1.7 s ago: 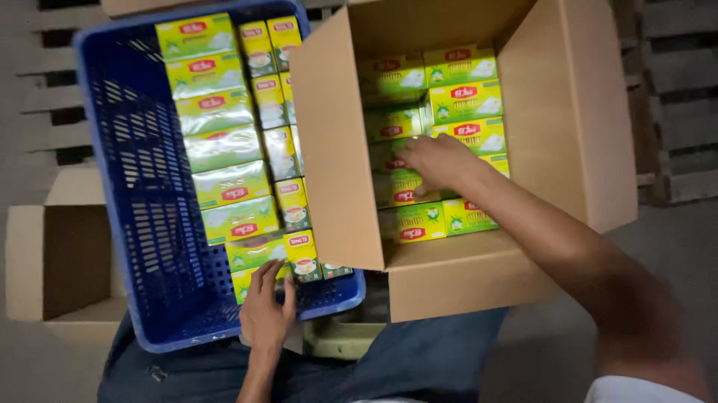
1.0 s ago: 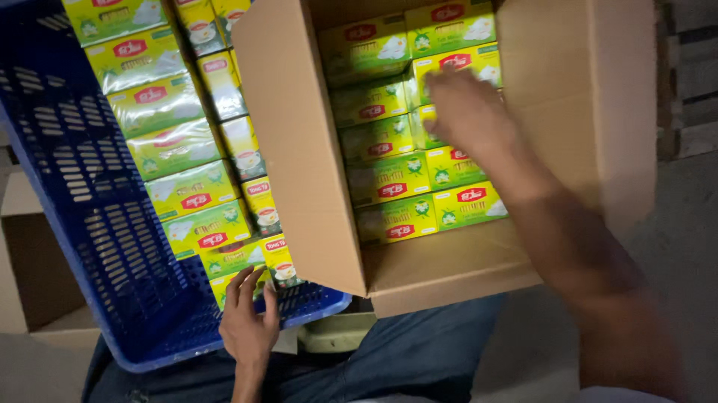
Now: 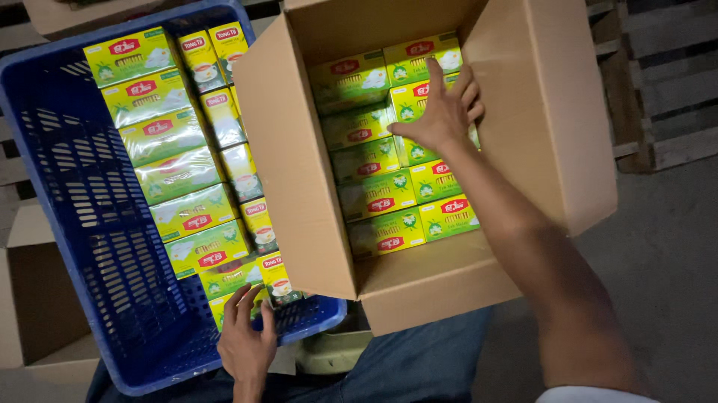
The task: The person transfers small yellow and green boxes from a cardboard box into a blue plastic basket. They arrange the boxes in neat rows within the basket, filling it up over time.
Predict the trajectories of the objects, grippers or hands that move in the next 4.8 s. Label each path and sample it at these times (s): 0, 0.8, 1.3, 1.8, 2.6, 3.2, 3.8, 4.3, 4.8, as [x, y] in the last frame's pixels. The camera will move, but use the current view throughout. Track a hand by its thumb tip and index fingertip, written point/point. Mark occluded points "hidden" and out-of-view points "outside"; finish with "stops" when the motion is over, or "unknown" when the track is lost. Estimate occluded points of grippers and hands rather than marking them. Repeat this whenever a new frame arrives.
yellow and green tea box: [427, 100] [369, 120] [363, 122] [365, 115] [384, 148] [212, 363] [177, 277] [201, 292] [227, 280]
left hand: [264, 302]/[260, 287] [263, 303]/[257, 287] [263, 303]/[257, 288] [263, 301]/[258, 287] [265, 308]/[255, 290] [159, 400]/[150, 338] [123, 308]/[116, 288] [150, 316]/[153, 293] [175, 304]/[176, 276]
right hand: [389, 131]/[430, 59] [389, 147]/[378, 95] [381, 145]/[374, 95] [388, 140]/[373, 88] [383, 222]/[451, 157] outside/[193, 389] [283, 333]/[277, 299] [300, 320]/[291, 297] [307, 309]/[297, 292]

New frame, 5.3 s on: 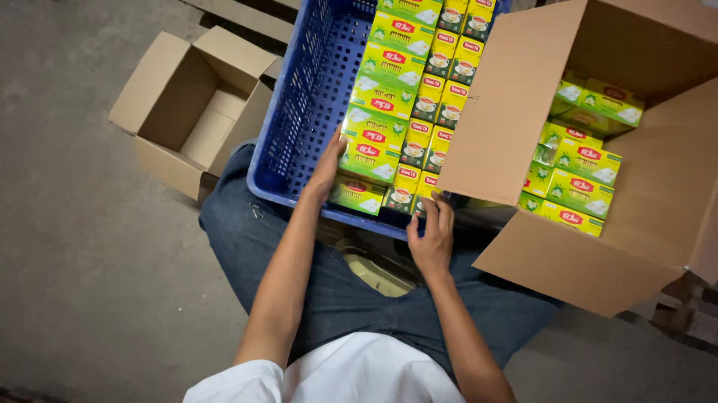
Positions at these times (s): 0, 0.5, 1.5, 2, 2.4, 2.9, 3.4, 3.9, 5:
yellow and green tea box: [537, 179] [537, 179] [537, 179] [537, 179] [527, 170] [536, 153] [591, 123] [617, 122] [364, 191]
left hand: [352, 136]/[350, 120] [368, 141]/[359, 125] [395, 200]/[407, 180] [401, 190]/[412, 177] [395, 187]/[403, 177] [391, 186]/[397, 177] [389, 182]/[397, 174] [361, 174]/[361, 163] [337, 176]/[339, 151]
right hand: [415, 218]/[422, 200] [417, 219]/[421, 204] [604, 186]/[613, 160] [538, 189]/[539, 152] [525, 202]/[519, 161] [532, 186]/[533, 143] [582, 147]/[594, 109] [588, 167]/[653, 115] [390, 220]/[405, 171]

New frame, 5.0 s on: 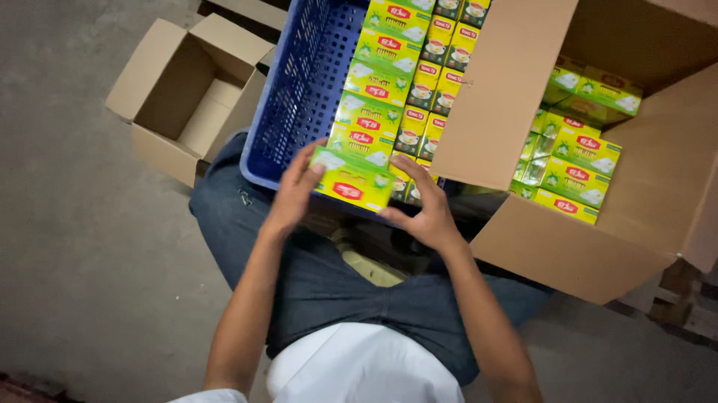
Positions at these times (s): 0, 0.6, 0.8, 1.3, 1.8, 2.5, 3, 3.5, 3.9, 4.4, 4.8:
yellow and green tea box: [352, 181] [325, 173] [333, 181] [350, 183] [354, 183] stops
yellow and green tea box: [568, 78] [568, 78] [568, 78] [568, 78] [568, 78] [568, 78] [568, 78] [568, 78] [570, 70] [547, 91] [572, 71]
left hand: [326, 167]/[330, 142] [307, 159]/[302, 139] [315, 167]/[307, 150] [340, 167]/[329, 150] [351, 171]/[341, 153] [349, 169]/[342, 172] [345, 155]/[321, 134] [335, 157]/[332, 140] [331, 154]/[322, 137] stops
right hand: [379, 210]/[394, 162] [419, 190]/[424, 173] [419, 193]/[425, 177] [413, 203]/[422, 186] [408, 204]/[417, 187] [408, 205]/[412, 191] [393, 222]/[391, 208] [555, 153]/[563, 124] [560, 108]/[581, 70] [523, 124]/[551, 81] [545, 109]/[567, 66]

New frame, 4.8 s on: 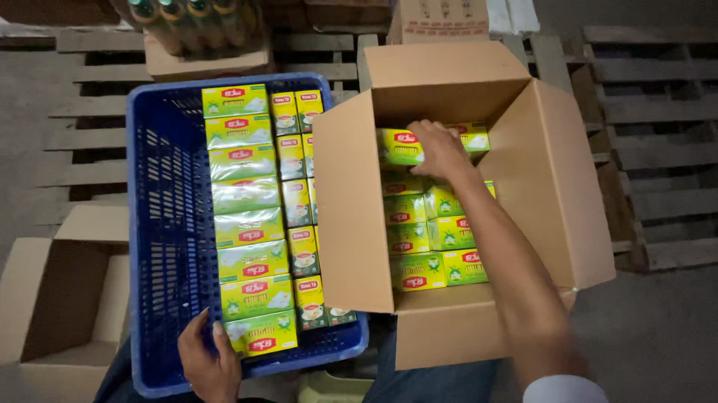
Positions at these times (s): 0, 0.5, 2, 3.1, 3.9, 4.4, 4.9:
yellow and green tea box: [411, 146] [435, 132] [221, 284] [219, 132] [223, 87] stops
left hand: [215, 327]/[203, 313] [215, 330]/[202, 315] [231, 293]/[170, 274] [215, 165]/[174, 118] [215, 92]/[177, 71] [214, 93]/[206, 83] [176, 102]/[175, 103]
right hand: [413, 174]/[410, 132] [428, 151]/[459, 119] [296, 324]/[290, 288] [354, 269]/[369, 237] [383, 286]/[394, 254] [377, 282]/[386, 252] [356, 272]/[367, 238]

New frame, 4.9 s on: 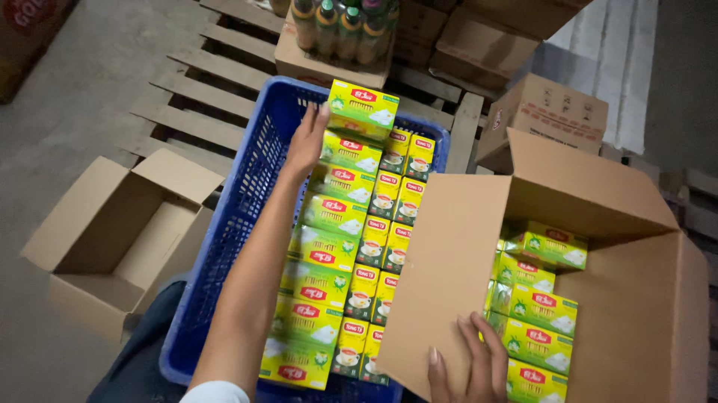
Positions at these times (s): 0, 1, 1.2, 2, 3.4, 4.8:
yellow and green tea box: [543, 309] [543, 309] [543, 309] [524, 300] [547, 279] [310, 239]
left hand: [324, 108]/[311, 102] [339, 376]/[341, 353] [343, 369]/[344, 350] [338, 361]/[341, 349] [342, 366]/[345, 352] [276, 243]/[268, 212]
right hand: [437, 351]/[462, 323] outside/[527, 380] [572, 323]/[570, 297] [526, 315]/[533, 280] [545, 311]/[566, 268] [421, 361]/[442, 331]

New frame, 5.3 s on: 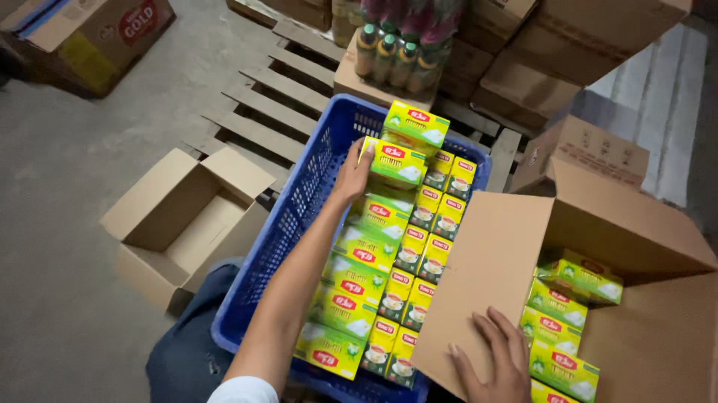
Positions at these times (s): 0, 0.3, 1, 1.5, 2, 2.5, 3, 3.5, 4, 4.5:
yellow and green tea box: [393, 162] [404, 153] [409, 151] stops
yellow and green tea box: [590, 279] [590, 279] [590, 279] [590, 279] [590, 279] [590, 279] [590, 279] [581, 278] [585, 288] [626, 286]
left hand: [369, 147]/[367, 139] [382, 137]/[376, 124] [388, 132]/[379, 117] [372, 209]/[358, 177] [349, 341]/[362, 309] [359, 354]/[369, 340] [360, 349]/[367, 336] [341, 347]/[347, 330] [355, 349]/[361, 334] [351, 344]/[359, 334]
right hand: [455, 350]/[476, 319] [446, 349]/[469, 319] [441, 347]/[465, 316] [468, 340]/[496, 313] [476, 352]/[516, 323] [516, 359]/[517, 326] [564, 304]/[577, 273] [551, 289]/[583, 263] [558, 304]/[573, 267] [592, 311]/[641, 267]

